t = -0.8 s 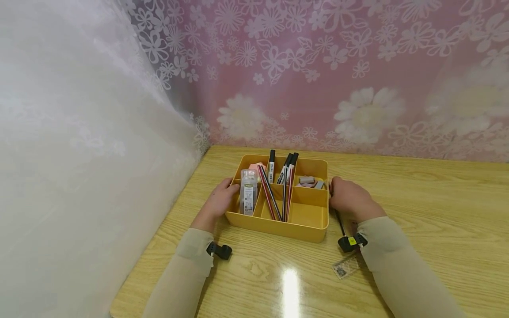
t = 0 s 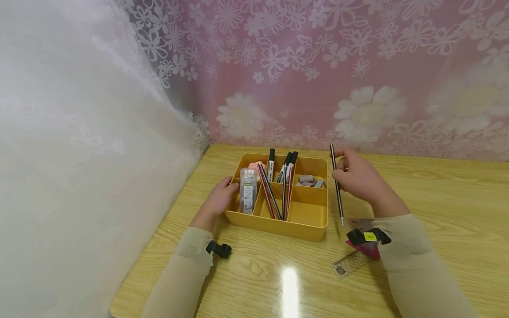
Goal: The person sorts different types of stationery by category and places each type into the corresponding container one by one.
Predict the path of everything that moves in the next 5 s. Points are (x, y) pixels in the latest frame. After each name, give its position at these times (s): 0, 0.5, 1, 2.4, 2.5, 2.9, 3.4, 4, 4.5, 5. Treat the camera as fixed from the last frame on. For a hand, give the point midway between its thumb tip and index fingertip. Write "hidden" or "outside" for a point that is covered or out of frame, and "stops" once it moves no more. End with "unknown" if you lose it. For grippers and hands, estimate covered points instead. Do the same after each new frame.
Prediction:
black striped pencil: (337, 185) (311, 173) (286, 190) stops
clear protractor: (363, 225) (363, 225) (363, 225) (363, 225) (363, 225) (363, 225) (366, 232) (366, 233) (349, 212) (330, 209)
right hand: (338, 162) (321, 157) (294, 180) (357, 180) (365, 190) (374, 222) (369, 234) (369, 225) (360, 196) (344, 191)

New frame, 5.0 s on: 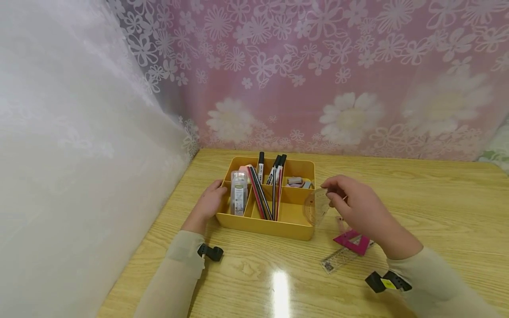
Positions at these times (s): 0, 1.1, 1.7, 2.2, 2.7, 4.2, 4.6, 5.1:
clear protractor: (317, 207) (295, 216) stops
clear brownish set square: (344, 224) (344, 224) (344, 224) (345, 225) (343, 227) (346, 211) (327, 201) (309, 203)
right hand: (329, 190) (338, 201) (342, 220) (347, 229) (351, 232) (349, 200) (340, 192) (326, 192)

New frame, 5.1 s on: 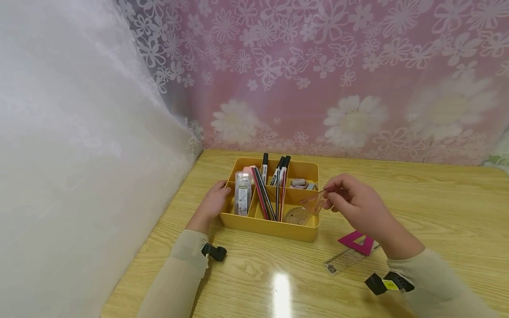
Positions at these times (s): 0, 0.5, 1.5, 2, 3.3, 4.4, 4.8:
clear brownish set square: (313, 204) (297, 215) stops
pink set square: (360, 241) (360, 241) (359, 241) (357, 241) (344, 195) (309, 203) (305, 210)
right hand: (331, 193) (334, 193) (363, 246) (364, 246) (351, 191) (319, 194) (316, 204)

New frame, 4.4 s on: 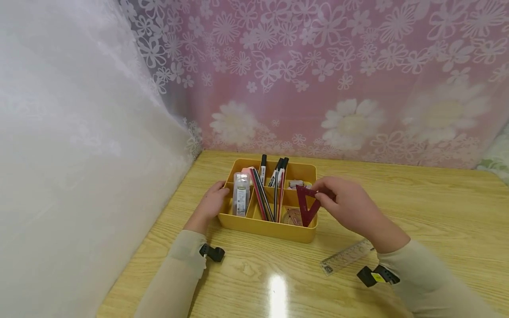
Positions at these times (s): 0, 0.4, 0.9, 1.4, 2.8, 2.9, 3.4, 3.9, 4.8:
clear straight ruler: (348, 255) (348, 255) (348, 255) (348, 255) (325, 234) (325, 226) (326, 205) (302, 202) (295, 200)
right hand: (317, 195) (314, 205) (329, 209) (335, 248) (339, 237) (339, 232) (339, 194) (315, 192) (316, 198)

